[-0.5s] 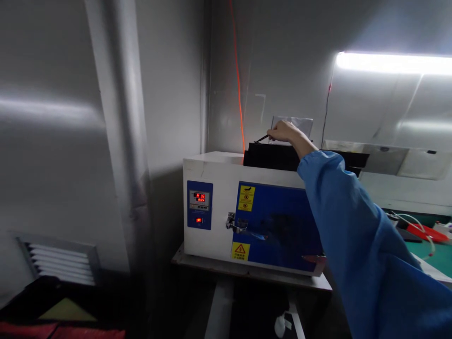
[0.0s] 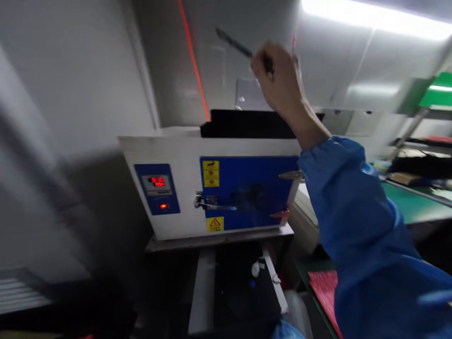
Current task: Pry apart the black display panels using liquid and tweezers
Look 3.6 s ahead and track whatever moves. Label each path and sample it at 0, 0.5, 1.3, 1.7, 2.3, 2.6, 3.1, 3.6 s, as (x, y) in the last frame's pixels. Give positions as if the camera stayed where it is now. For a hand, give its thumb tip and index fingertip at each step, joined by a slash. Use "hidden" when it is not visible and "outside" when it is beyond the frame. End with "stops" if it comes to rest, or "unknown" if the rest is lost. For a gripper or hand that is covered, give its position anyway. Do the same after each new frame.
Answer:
thin black display bezel frame: (247, 52) (379, 321) (254, 291) (254, 290) outside outside (251, 330) (248, 329)
right hand: (247, 72)/(249, 77) outside/(397, 308) outside/(286, 313) (294, 317)/(288, 309) (295, 320)/(301, 331) (298, 314)/(306, 323) (292, 332)/(314, 330) (289, 334)/(295, 337)

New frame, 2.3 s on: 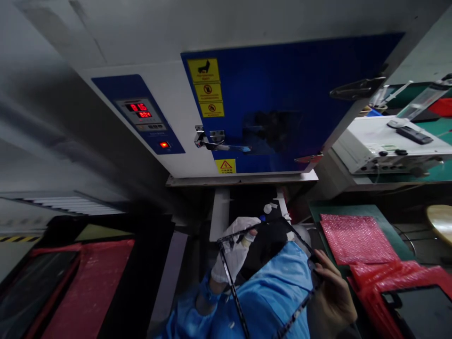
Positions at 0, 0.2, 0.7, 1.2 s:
thin black display bezel frame: (267, 273) (267, 279) (260, 263) (257, 259)
left hand: (262, 229)/(254, 229) (255, 231)/(236, 242) (240, 217)/(241, 221) (236, 223)/(234, 220)
right hand: (308, 264)/(311, 272) (313, 260)/(319, 267) (303, 273)/(329, 278) (298, 270)/(302, 269)

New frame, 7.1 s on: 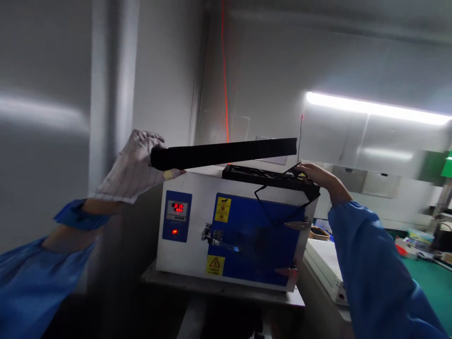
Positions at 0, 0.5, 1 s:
thin black display bezel frame: (286, 196) (289, 202) (312, 210)
shallow black tray: (225, 153) (245, 156) (269, 157)
left hand: (186, 165)/(163, 160) (213, 169)/(189, 157) (230, 168)/(223, 154)
right hand: (290, 168)/(291, 172) (286, 169)/(289, 173) (313, 177)/(317, 184)

